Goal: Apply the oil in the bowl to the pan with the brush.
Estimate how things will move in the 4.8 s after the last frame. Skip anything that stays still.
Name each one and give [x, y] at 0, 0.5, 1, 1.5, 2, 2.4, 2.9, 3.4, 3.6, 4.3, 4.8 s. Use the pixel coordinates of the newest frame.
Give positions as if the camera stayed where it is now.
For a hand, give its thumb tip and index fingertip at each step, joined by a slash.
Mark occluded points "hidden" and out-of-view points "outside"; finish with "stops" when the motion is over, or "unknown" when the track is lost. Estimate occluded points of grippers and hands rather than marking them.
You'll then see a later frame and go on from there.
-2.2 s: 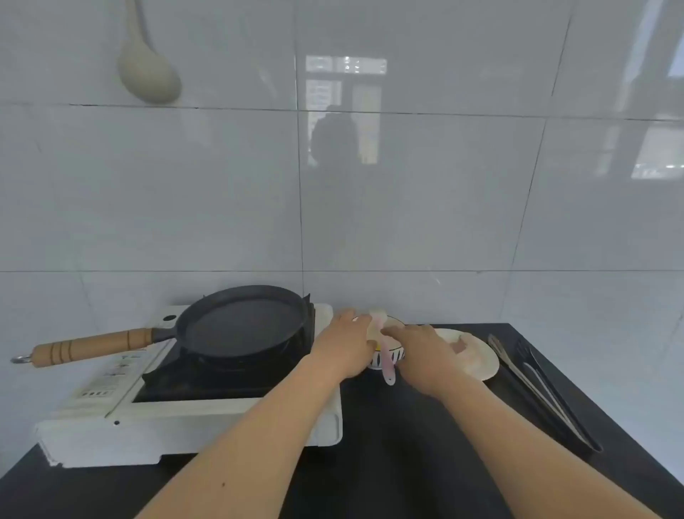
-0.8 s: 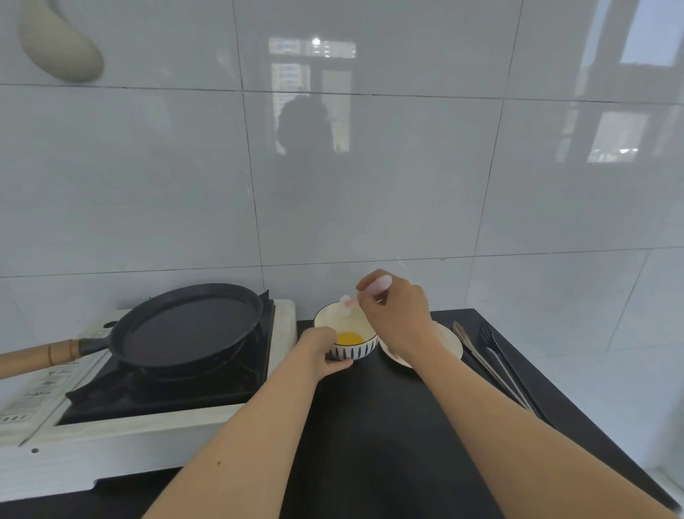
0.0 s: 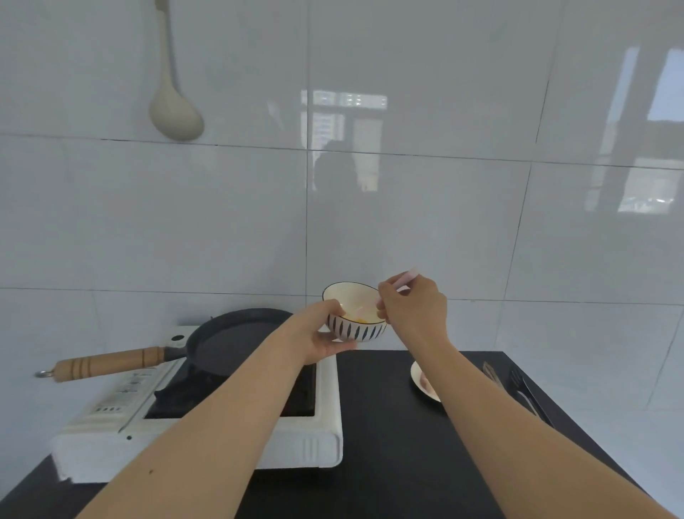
white bowl with dark stripes: [355, 312] [276, 290] [197, 292] [187, 293] [191, 296] [196, 300] [187, 300] [176, 302] [181, 299] [198, 301] [198, 300]
pink basting brush: [392, 289] [315, 266] [262, 269] [264, 305] [275, 304] [297, 304] [263, 293] [245, 311] [247, 310] [286, 308] [295, 307]
left hand: [350, 318]/[336, 308] [271, 291]/[264, 290] [196, 292]/[187, 292] [186, 291]/[178, 291] [188, 295]/[176, 296] [193, 297]/[183, 299] [182, 298]/[171, 300] [175, 300]/[163, 301] [177, 298]/[167, 299] [193, 299]/[185, 300] [194, 298]/[183, 298]
right hand: [388, 281]/[382, 288] [319, 255]/[312, 258] [279, 255]/[272, 257] [279, 294]/[272, 299] [287, 288]/[281, 297] [303, 284]/[303, 292] [279, 277]/[271, 285] [255, 296]/[254, 303] [258, 293]/[255, 304] [293, 287]/[295, 296] [303, 278]/[305, 289]

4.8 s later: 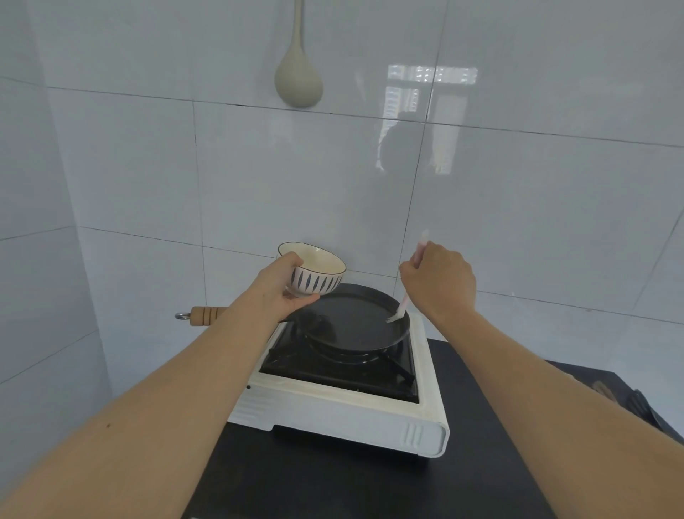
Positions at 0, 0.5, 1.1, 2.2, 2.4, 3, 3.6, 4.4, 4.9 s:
white bowl with dark stripes: [313, 269] [303, 268] [306, 269] [313, 271] [309, 270] [308, 271] [317, 272] [341, 278] [457, 308]
pink basting brush: [408, 290] [368, 283] [364, 291] [414, 280] [382, 281] [370, 298] [398, 304] [443, 240] [515, 255]
left hand: [306, 266]/[293, 265] [299, 264]/[285, 265] [301, 266]/[287, 265] [305, 266]/[292, 264] [303, 266]/[290, 263] [301, 267]/[289, 265] [310, 266]/[296, 262] [333, 274]/[316, 268] [443, 304]/[428, 298]
right hand: [419, 260]/[420, 272] [382, 272]/[375, 279] [376, 276]/[369, 286] [425, 255]/[425, 268] [400, 262]/[392, 273] [383, 280]/[378, 290] [413, 278]/[408, 287] [461, 223]/[452, 226] [532, 243]/[515, 247]

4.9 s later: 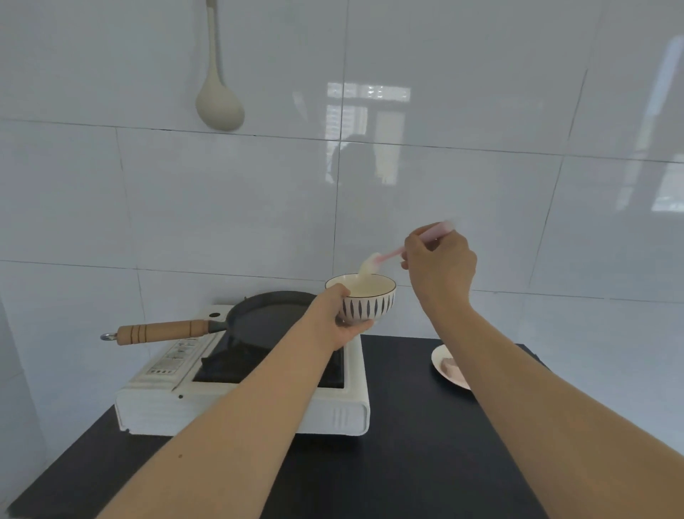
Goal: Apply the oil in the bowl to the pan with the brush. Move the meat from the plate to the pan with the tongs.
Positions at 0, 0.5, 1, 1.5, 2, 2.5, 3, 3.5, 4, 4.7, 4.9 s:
white bowl with dark stripes: [362, 297] [407, 341] [402, 349] stops
pink basting brush: [403, 248] [453, 298] [427, 324] [406, 343] [410, 355] stops
small white plate: [451, 367] [451, 367] [451, 367] [451, 367] [451, 367] [451, 367] [451, 367] [479, 366] [481, 362] [439, 303] [408, 296]
slice of raw pork: [453, 369] [453, 369] [453, 369] [453, 369] [453, 369] [453, 369] [453, 369] [453, 369] [477, 358] [436, 301] [405, 294]
metal tongs: [529, 380] [529, 380] [529, 380] [529, 380] [529, 380] [552, 387] [546, 376] [546, 373] [549, 378] [531, 328] [491, 329]
left hand: [357, 297]/[348, 294] [401, 349]/[388, 339] [394, 355]/[386, 349] [391, 345]/[387, 346] [395, 326]/[377, 311] [494, 370]/[460, 377] [465, 390]/[452, 382] [469, 387]/[452, 378] [484, 368]/[454, 369] [454, 302]/[433, 292] [433, 298]/[411, 287]
right hand: [414, 238]/[405, 242] [464, 295]/[447, 289] [428, 322]/[416, 312] [418, 356]/[399, 332] [450, 358]/[427, 328] [564, 414]/[563, 408] [545, 395]/[546, 396] [541, 374]/[535, 382] [546, 379]/[541, 388] [524, 326]/[510, 335] [487, 324]/[476, 335]

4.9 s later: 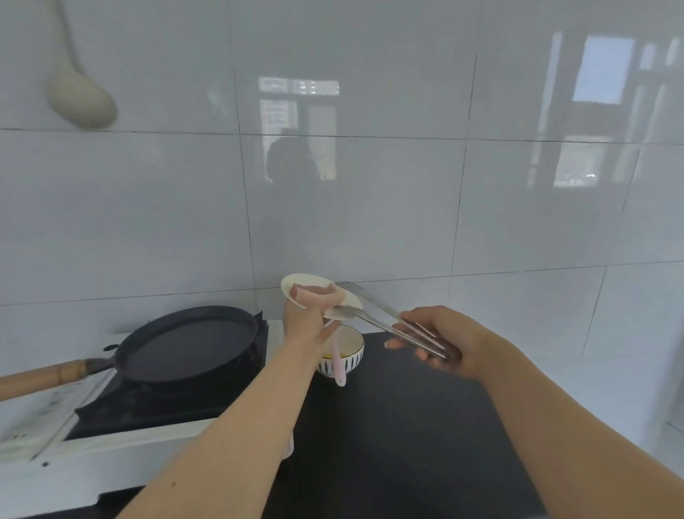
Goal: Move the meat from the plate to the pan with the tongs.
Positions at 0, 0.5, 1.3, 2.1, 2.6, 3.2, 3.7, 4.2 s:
small white plate: [321, 296] [287, 294] [143, 296] [20, 317] [47, 315] [70, 314] [76, 310] [80, 311]
slice of raw pork: [317, 295] [276, 292] [152, 285] [155, 311] [153, 340] [177, 343] stops
metal tongs: [393, 324] [331, 313] [216, 293] [202, 314] [209, 336] [233, 328] [228, 331] [221, 335]
left hand: [348, 295]/[330, 285] [299, 292]/[290, 282] [180, 280]/[178, 281] [59, 328]/[31, 320] [83, 324]/[63, 317] [102, 322]/[83, 315] [102, 323]/[90, 311] [105, 325]/[92, 313]
right hand: [400, 316]/[392, 328] [335, 310]/[327, 324] [226, 288]/[221, 304] [213, 307]/[210, 321] [217, 331]/[219, 344] [244, 327]/[249, 338] [245, 328]/[247, 343] [231, 334]/[240, 341]

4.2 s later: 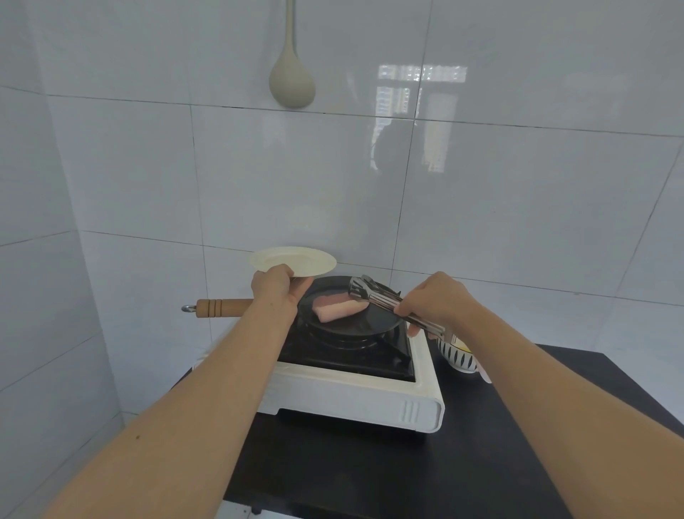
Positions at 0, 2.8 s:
small white plate: [294, 261] [560, 380]
metal tongs: [398, 306] [575, 387]
left hand: [296, 276]/[282, 264] [561, 384]/[544, 383]
right hand: [403, 307]/[405, 315] [588, 409]/[598, 414]

